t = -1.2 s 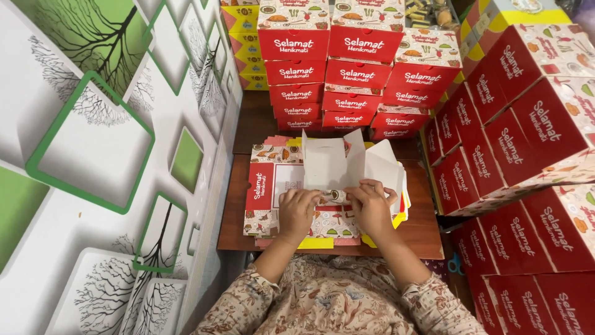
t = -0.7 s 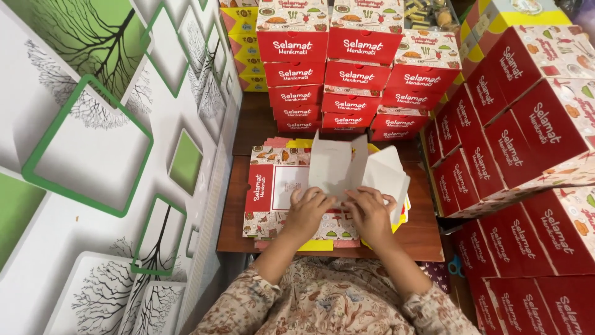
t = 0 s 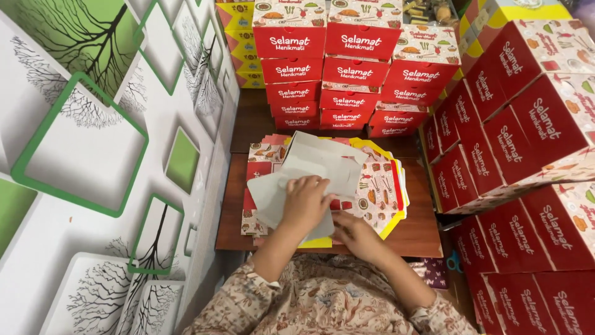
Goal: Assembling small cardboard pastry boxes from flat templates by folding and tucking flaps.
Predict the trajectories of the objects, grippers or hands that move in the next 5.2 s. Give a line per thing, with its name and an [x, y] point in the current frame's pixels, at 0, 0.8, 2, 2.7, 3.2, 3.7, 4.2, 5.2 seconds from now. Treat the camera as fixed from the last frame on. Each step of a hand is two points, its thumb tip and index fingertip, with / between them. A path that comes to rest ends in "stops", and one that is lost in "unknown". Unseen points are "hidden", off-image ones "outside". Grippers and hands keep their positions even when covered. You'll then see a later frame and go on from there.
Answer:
red and white printed cardboard pastry box: [314, 177] [307, 181] [313, 174] [314, 172] [318, 172] [314, 175] [318, 181] [324, 168]
left hand: [332, 198]/[329, 182] [333, 225]/[332, 205] [330, 204]/[329, 200] [312, 202]/[315, 203] [329, 202]/[333, 196] [336, 209]/[340, 196] [293, 186]/[273, 158] [284, 175]/[272, 179]
right hand: [336, 231]/[325, 219] [359, 202]/[350, 201] [341, 200]/[338, 201] [340, 194]/[340, 196] [340, 200]/[337, 195] [349, 197]/[343, 195] [367, 181]/[361, 176] [339, 202]/[345, 203]

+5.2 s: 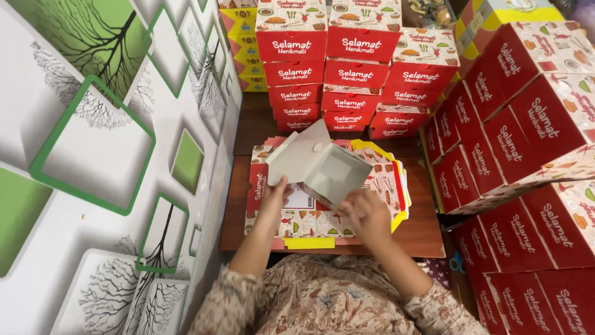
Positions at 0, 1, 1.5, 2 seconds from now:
red and white printed cardboard pastry box: [325, 169] [338, 194] stops
left hand: [286, 177]/[274, 181] [302, 193]/[307, 179] [313, 221]/[310, 185] [314, 220]/[316, 205]
right hand: [341, 203]/[346, 204] [375, 194]/[369, 179] [358, 222]/[357, 190] [355, 221]/[358, 204]

